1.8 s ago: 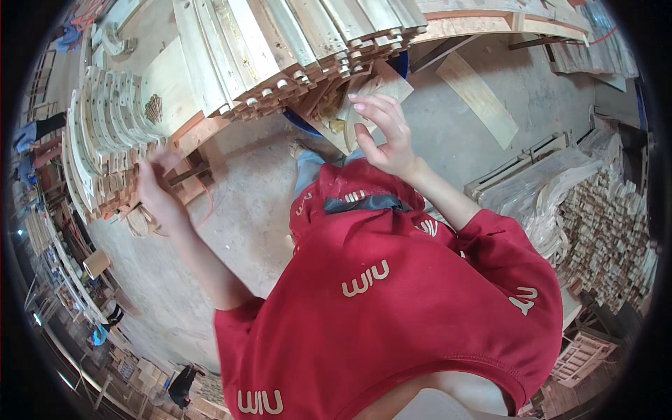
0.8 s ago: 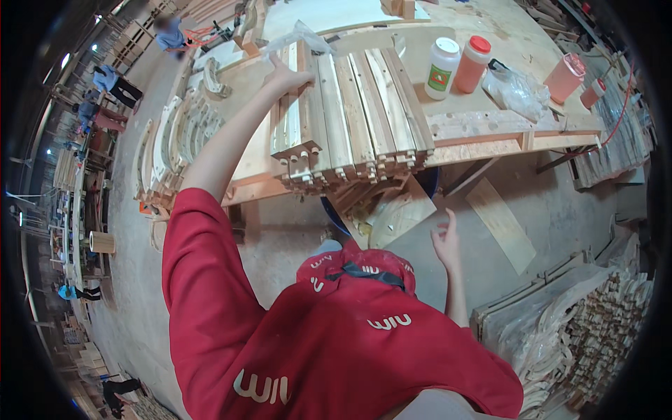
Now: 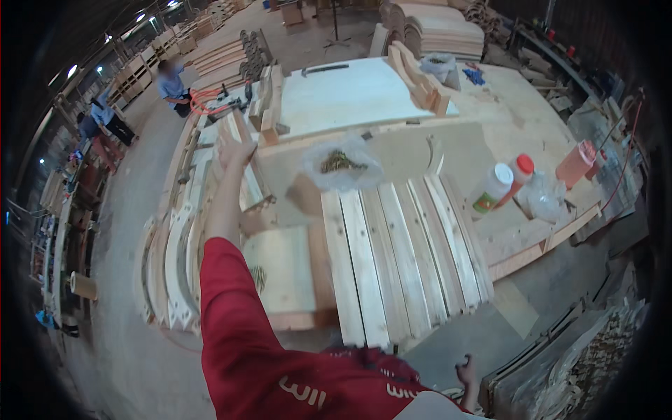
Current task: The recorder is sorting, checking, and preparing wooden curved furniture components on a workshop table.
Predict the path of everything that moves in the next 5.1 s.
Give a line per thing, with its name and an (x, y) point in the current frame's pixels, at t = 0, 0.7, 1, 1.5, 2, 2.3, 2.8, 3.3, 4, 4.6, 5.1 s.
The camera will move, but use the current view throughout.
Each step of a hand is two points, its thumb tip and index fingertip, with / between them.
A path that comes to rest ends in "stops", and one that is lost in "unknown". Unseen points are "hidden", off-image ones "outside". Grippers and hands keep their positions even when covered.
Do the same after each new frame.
small bundle of wooden slats: (244, 163) (267, 174) (257, 168) stops
small grey cloth: hidden hidden hidden hidden hidden hidden (145, 292) (169, 333) (249, 377) (252, 373) (261, 363)
left hand: (253, 144)/(217, 130) (272, 158)/(245, 148) (275, 156)/(253, 148) (226, 278)/(236, 273) unknown
right hand: (457, 367)/(467, 355) (429, 383)/(446, 377) (432, 382)/(448, 375) (435, 388)/(447, 378) (404, 374)/(412, 360) (351, 359)/(355, 346) (310, 369)/(316, 356) (269, 371)/(270, 362) (250, 392)/(252, 395) (253, 387)/(256, 391) (254, 392)/(258, 396)

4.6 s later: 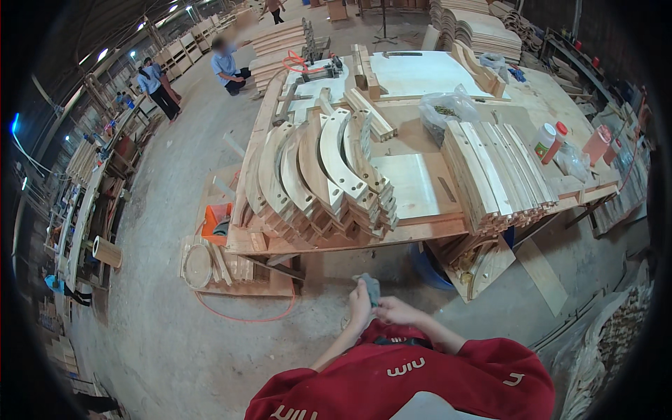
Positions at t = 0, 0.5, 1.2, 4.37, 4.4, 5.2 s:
left hand: (358, 278)/(373, 283) (354, 279)/(368, 283) (364, 281)/(378, 288) (330, 324)/(329, 319) (332, 325)/(330, 320) (453, 332)/(444, 330)
right hand: (374, 304)/(375, 310) (379, 308)/(380, 314) (382, 296)/(380, 303) (432, 361)/(432, 362) (431, 363)/(431, 364) (504, 381)/(499, 380)

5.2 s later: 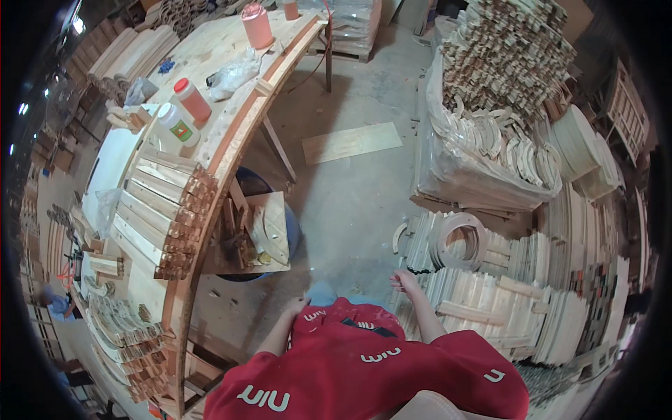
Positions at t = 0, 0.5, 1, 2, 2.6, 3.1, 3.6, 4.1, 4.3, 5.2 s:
filled clear plastic bag: (233, 77) (233, 77) (233, 77) (236, 79) (236, 79) (237, 76) (238, 88) (238, 83) (238, 86) (241, 92)
left hand: (308, 297)/(306, 301) (319, 220)/(314, 219) (288, 93)/(289, 94) (277, 72)/(274, 77) stops
right hand: (397, 271)/(393, 273) (392, 240)/(391, 245) (345, 109)/(348, 112) (247, 74)/(240, 75) (240, 79)/(237, 78) (244, 70)/(245, 74) (244, 80)/(240, 79) (242, 73)/(238, 73) (242, 71)/(240, 72) (246, 80)/(245, 84)

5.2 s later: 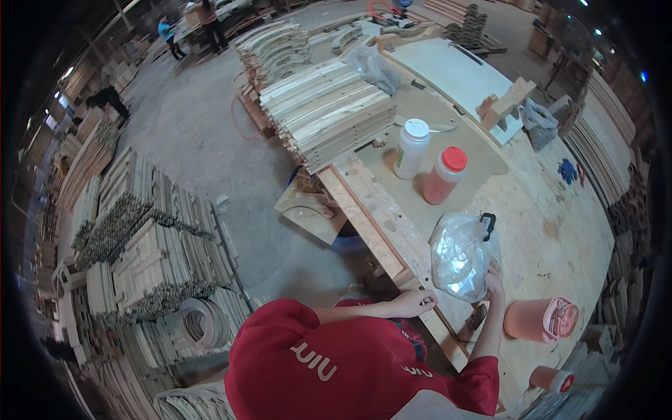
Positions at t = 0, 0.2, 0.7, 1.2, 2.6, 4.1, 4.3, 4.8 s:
filled clear plastic bag: (463, 255) (464, 255) (465, 256) (460, 254) (470, 257) (484, 260) (484, 260) (469, 259)
small flat transparent plastic pouch: hidden hidden hidden hidden (489, 279) (504, 288) (506, 290) (482, 284)
left hand: (433, 304)/(434, 300) (433, 303)/(435, 299) (431, 301)/(433, 297) (429, 304)/(431, 301) (465, 312)/(483, 299) (491, 277)/(488, 284) (489, 274)/(485, 285) (481, 254)/(481, 250)
right hand: (480, 269)/(475, 266) (484, 264)/(480, 259) (483, 259)/(483, 252) (486, 265)/(484, 265) (510, 266)/(522, 261) (526, 289)/(537, 290) (530, 297)/(538, 300) (510, 300)/(511, 300)

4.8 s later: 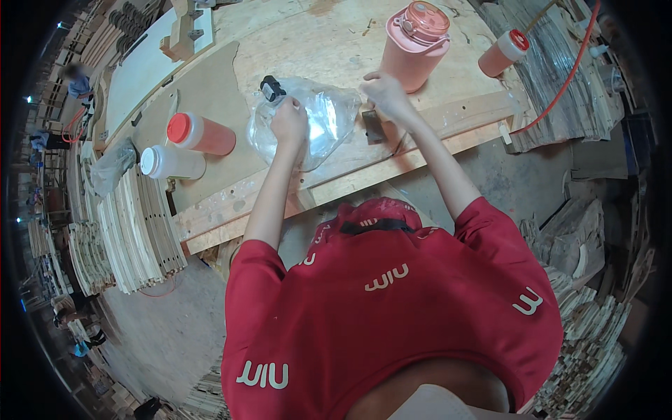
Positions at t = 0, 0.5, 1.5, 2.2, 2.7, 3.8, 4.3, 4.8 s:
small flat transparent plastic pouch: (334, 115) (351, 134) (355, 176) (347, 141) (353, 133) (328, 187) (330, 189) (350, 162)
left hand: (300, 107)/(295, 106) (329, 123)/(322, 112) (318, 125)/(311, 117) (332, 150)/(338, 149) (336, 154)/(318, 128) (319, 157)/(296, 138) (328, 152)/(320, 126) (321, 145)/(309, 124)
right hand: (364, 88)/(368, 83) (336, 101)/(347, 107) (328, 151)/(331, 149) (353, 119)/(354, 98) (369, 100)/(365, 100) (334, 173)/(328, 131) (348, 159)/(330, 139) (374, 115)/(368, 121)

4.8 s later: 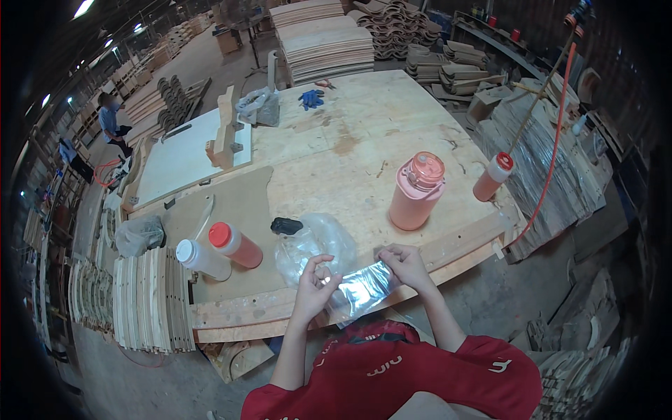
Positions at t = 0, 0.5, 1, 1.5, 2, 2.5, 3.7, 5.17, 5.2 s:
small flat transparent plastic pouch: (362, 289) (364, 267) (359, 283) (369, 294) (368, 313) (377, 314) (381, 313) (363, 296) (363, 295)
left hand: (341, 275)/(332, 258) (328, 253)/(320, 240) (327, 265)/(319, 253) (364, 287)/(353, 269) (368, 297)/(359, 269) (371, 307)/(373, 284) (371, 306)/(375, 291) (351, 293)/(366, 290) (351, 292)/(367, 289)
right hand: (382, 252)/(378, 257) (395, 231)/(391, 237) (391, 268)/(390, 269) (375, 284)/(375, 283) (371, 304)/(378, 301) (374, 304)/(379, 302) (375, 305)/(381, 303) (369, 294)/(373, 288) (370, 294)/(374, 288)

